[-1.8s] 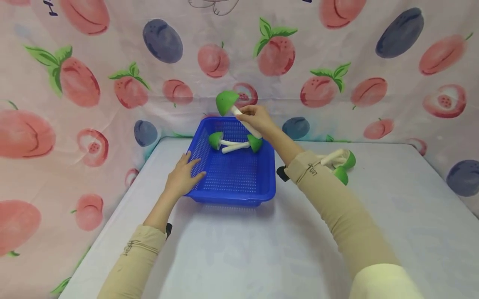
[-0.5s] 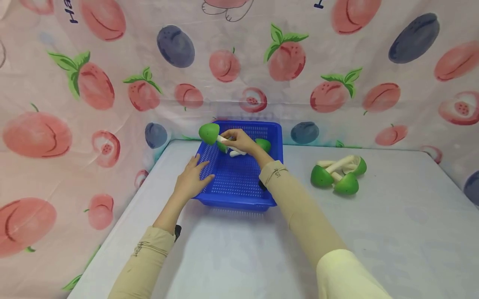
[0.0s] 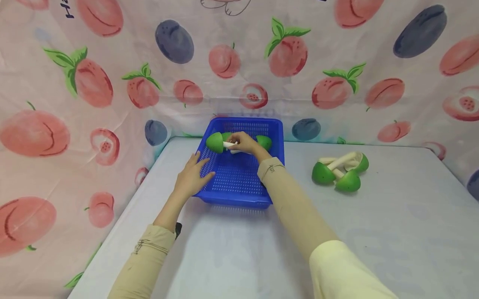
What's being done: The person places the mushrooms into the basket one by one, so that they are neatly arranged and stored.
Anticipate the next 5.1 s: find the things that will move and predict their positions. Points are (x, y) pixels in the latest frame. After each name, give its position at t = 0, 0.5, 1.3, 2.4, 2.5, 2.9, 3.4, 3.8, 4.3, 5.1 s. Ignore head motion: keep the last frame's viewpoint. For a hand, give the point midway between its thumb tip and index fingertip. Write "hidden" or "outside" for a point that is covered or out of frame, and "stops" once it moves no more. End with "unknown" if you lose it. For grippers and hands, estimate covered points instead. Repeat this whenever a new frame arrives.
green-capped toy mushroom: (224, 145) (227, 150) (229, 154) stops
right hand: (229, 147) (232, 152) (235, 155) (233, 157) (233, 157) (230, 156) (224, 139) (218, 127) (218, 116) (243, 111)

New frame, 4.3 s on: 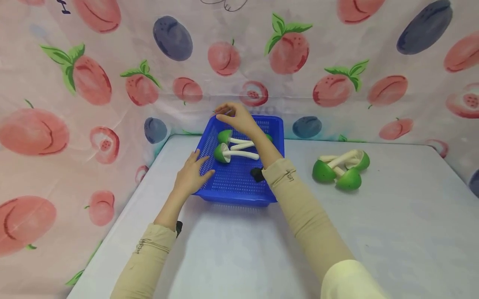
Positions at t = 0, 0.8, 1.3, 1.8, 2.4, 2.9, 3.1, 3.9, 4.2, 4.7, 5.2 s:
right hand: (217, 114) (242, 109) (271, 118) (300, 142) (314, 163) (314, 171) (317, 170) (321, 171) (321, 170) (326, 165) (327, 157)

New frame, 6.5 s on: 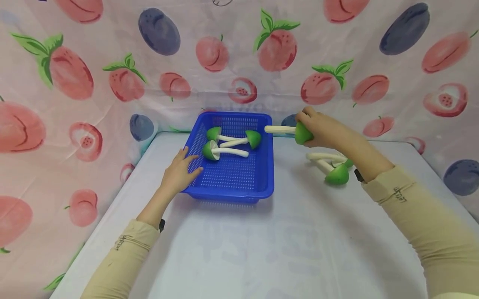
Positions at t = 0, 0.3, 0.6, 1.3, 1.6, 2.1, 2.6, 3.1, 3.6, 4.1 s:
green-capped toy mushroom: (296, 131) (278, 131) (262, 135) (245, 151) (243, 156) stops
right hand: (302, 135) (284, 135) (266, 139) (249, 151) (247, 156) (248, 158) (246, 155) (242, 152) (241, 148) (257, 134)

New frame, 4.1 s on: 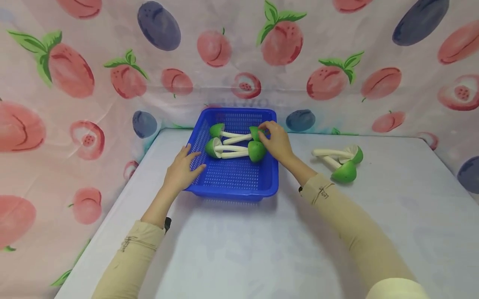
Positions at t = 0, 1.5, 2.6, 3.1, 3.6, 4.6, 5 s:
green-capped toy mushroom: (349, 154) (349, 154) (349, 155) (348, 156) (346, 148) (325, 134) (316, 133)
right hand: (261, 132) (355, 139) (363, 148) (355, 152) (353, 140) (324, 127) (316, 128)

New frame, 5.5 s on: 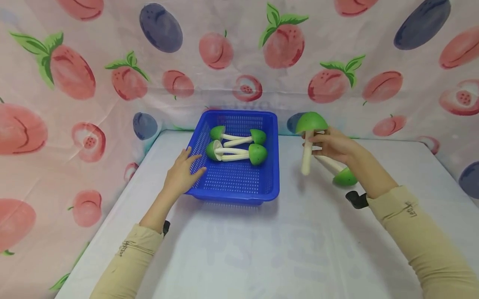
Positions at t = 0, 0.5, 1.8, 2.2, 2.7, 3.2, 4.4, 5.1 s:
green-capped toy mushroom: (310, 134) (304, 127) (265, 112) (246, 111) (218, 128) (211, 137) (216, 167) (219, 167)
right hand: (307, 134) (312, 126) (266, 112) (248, 112) (222, 128) (214, 138) (220, 167) (223, 166)

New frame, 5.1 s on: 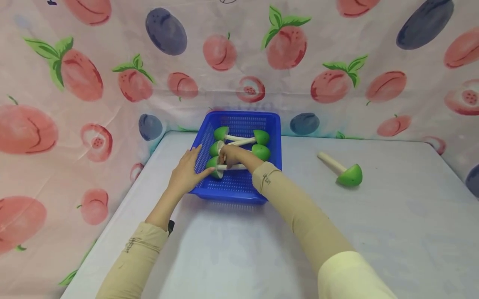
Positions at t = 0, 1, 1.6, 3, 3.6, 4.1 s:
right hand: (227, 167) (229, 148) (237, 144) (302, 160) (336, 167) (351, 162)

